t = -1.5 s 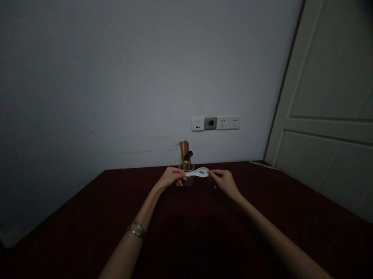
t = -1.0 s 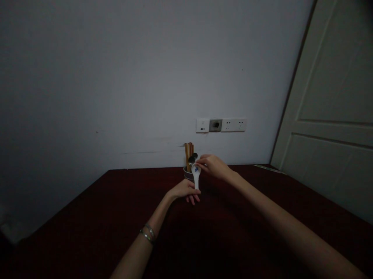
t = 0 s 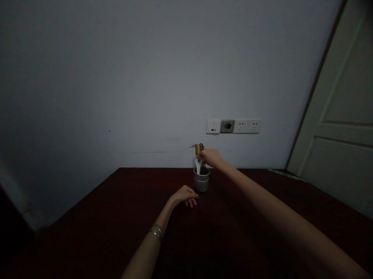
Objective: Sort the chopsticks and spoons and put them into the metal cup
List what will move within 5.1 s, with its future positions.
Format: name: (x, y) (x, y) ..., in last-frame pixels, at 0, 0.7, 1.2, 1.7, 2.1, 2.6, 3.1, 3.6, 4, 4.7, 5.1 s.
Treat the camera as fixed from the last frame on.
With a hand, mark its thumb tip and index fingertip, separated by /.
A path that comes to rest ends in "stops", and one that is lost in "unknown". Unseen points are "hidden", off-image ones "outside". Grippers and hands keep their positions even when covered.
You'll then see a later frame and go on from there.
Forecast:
left hand: (200, 196)/(198, 201) (200, 196)/(198, 201) (200, 196)/(199, 201) (200, 196)/(199, 201) (199, 196)/(198, 201) (198, 196)/(198, 200) (193, 194)/(195, 196) (194, 195)/(196, 198) (193, 192)/(194, 194) (207, 179)/(194, 167) (208, 179)/(199, 170)
right hand: (198, 157)/(202, 157) (198, 165)/(201, 165) (198, 168)/(201, 167) (199, 168)/(201, 167) (199, 167)/(200, 166) (218, 164)/(217, 165) (226, 196)/(224, 192) stops

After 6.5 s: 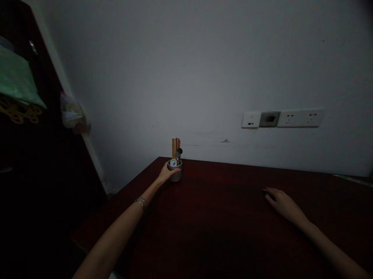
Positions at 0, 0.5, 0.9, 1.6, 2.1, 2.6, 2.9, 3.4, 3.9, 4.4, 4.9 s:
white ceramic spoon: (174, 163) (173, 166) (172, 166) (172, 166) (172, 166) (172, 166) (173, 166) (173, 164) (171, 151) (175, 147) (175, 144)
left hand: (178, 169)/(174, 162) (178, 172)/(173, 164) (178, 172)/(172, 164) (176, 178)/(171, 164) (160, 165)/(162, 161) (171, 163)/(172, 162) (172, 163)/(172, 164) (172, 160)/(173, 160) (166, 143)/(166, 143) (168, 138)/(168, 138) (167, 142)/(166, 142)
right hand: (265, 195)/(262, 191) (265, 196)/(262, 191) (265, 196)/(262, 191) (266, 196)/(263, 191) (268, 197)/(264, 192) (268, 198)/(265, 192) (268, 199)/(265, 193) (267, 198)/(265, 193) (233, 173)/(229, 170) (183, 156)/(183, 153) (185, 147)/(185, 148)

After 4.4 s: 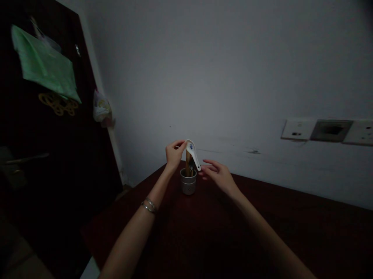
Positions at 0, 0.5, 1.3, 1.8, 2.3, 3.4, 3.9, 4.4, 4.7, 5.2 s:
white ceramic spoon: (194, 153) (193, 150) (209, 175) (205, 176) stops
metal spoon: hidden hidden hidden hidden hidden (189, 166) (171, 154) (170, 178) (173, 177) (171, 181)
left hand: (187, 142)/(186, 141) (185, 147)/(183, 146) (184, 165)/(184, 167) (187, 170)/(187, 171) unknown
right hand: (203, 167)/(201, 161) (205, 156)/(205, 156) (218, 173)/(219, 175) (213, 178)/(214, 178) (220, 175)/(221, 175) (188, 190)/(191, 174) (188, 190)/(191, 174) (188, 189)/(191, 174) (188, 189)/(190, 174) (191, 186)/(194, 171)

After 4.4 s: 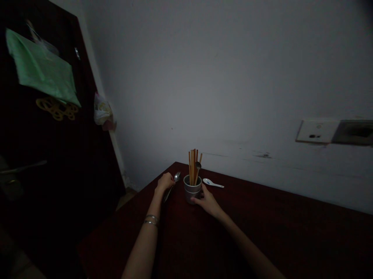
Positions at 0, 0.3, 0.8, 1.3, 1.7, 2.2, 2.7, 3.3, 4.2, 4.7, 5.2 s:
white ceramic spoon: (212, 184) (212, 184) (212, 184) (212, 184) (212, 184) (212, 184) (212, 184) (212, 184) (212, 185) (210, 182) (216, 176)
metal spoon: (173, 186) (176, 186) (174, 190) (172, 192) (172, 192) (172, 192) (172, 192) (172, 192) (167, 190) (164, 189) (162, 191)
long metal spoon: (198, 171) (198, 171) (198, 171) (198, 171) (196, 172) (204, 155) (223, 210) (213, 229) (218, 238) stops
right hand: (193, 199)/(195, 181) (193, 199)/(195, 182) (196, 196)/(199, 178) (199, 171)/(199, 171) (196, 171)/(197, 173) (205, 145)/(207, 148) (217, 192)/(220, 195) (206, 216)/(210, 219) (219, 191)/(221, 191) (216, 182)/(214, 181) (216, 177)/(216, 176)

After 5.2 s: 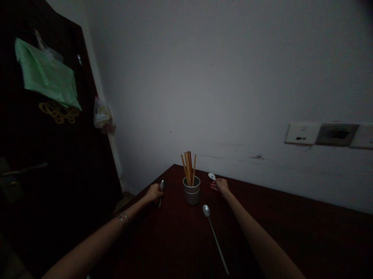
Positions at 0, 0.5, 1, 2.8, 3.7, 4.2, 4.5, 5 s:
wooden chopstick: hidden hidden hidden hidden hidden (176, 143) (158, 145) (139, 235)
wooden chopstick: hidden hidden hidden hidden hidden (177, 142) (160, 145) (142, 234)
wooden chopstick: hidden hidden hidden hidden hidden (212, 145) (233, 170) (221, 211)
wooden chopstick: hidden hidden hidden hidden hidden (212, 140) (232, 173) (224, 214)
left hand: (161, 194)/(161, 193) (163, 193)/(161, 191) (165, 192)/(162, 191) (167, 179)/(165, 173) (190, 171)/(187, 170) (176, 141)/(175, 140) (162, 142)/(161, 140) (153, 219)/(153, 220)
right hand: (213, 178)/(213, 178) (216, 179)/(215, 179) (216, 183)/(215, 181) (226, 171)/(227, 173) (192, 170)/(192, 169) (213, 138)/(213, 136) (224, 156)/(223, 158) (215, 196)/(217, 197)

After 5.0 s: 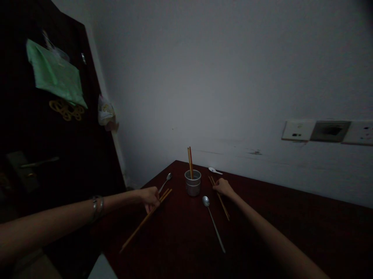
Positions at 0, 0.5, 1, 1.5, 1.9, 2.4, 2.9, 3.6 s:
wooden chopstick: (145, 220) (166, 221) (167, 222) (167, 222) (166, 222) (162, 204) stops
wooden chopstick: (147, 219) (164, 221) (176, 235) (184, 239) stops
wooden chopstick: (220, 196) (222, 196) (223, 192) (221, 192) (221, 192) (221, 192) (220, 193) (215, 188)
left hand: (157, 207)/(158, 208) (173, 210)/(174, 210) (184, 237)/(188, 235) (191, 226)/(188, 223) (173, 213)/(168, 211) (168, 200)/(166, 199) (164, 193)/(162, 193) (175, 175)/(174, 174)
right hand: (215, 188)/(216, 189) (215, 186)/(218, 187) (216, 187)/(215, 183) (217, 188)/(214, 185) (215, 202)/(211, 201) (198, 243)/(191, 242) (223, 199)/(219, 197) (217, 188)/(217, 183)

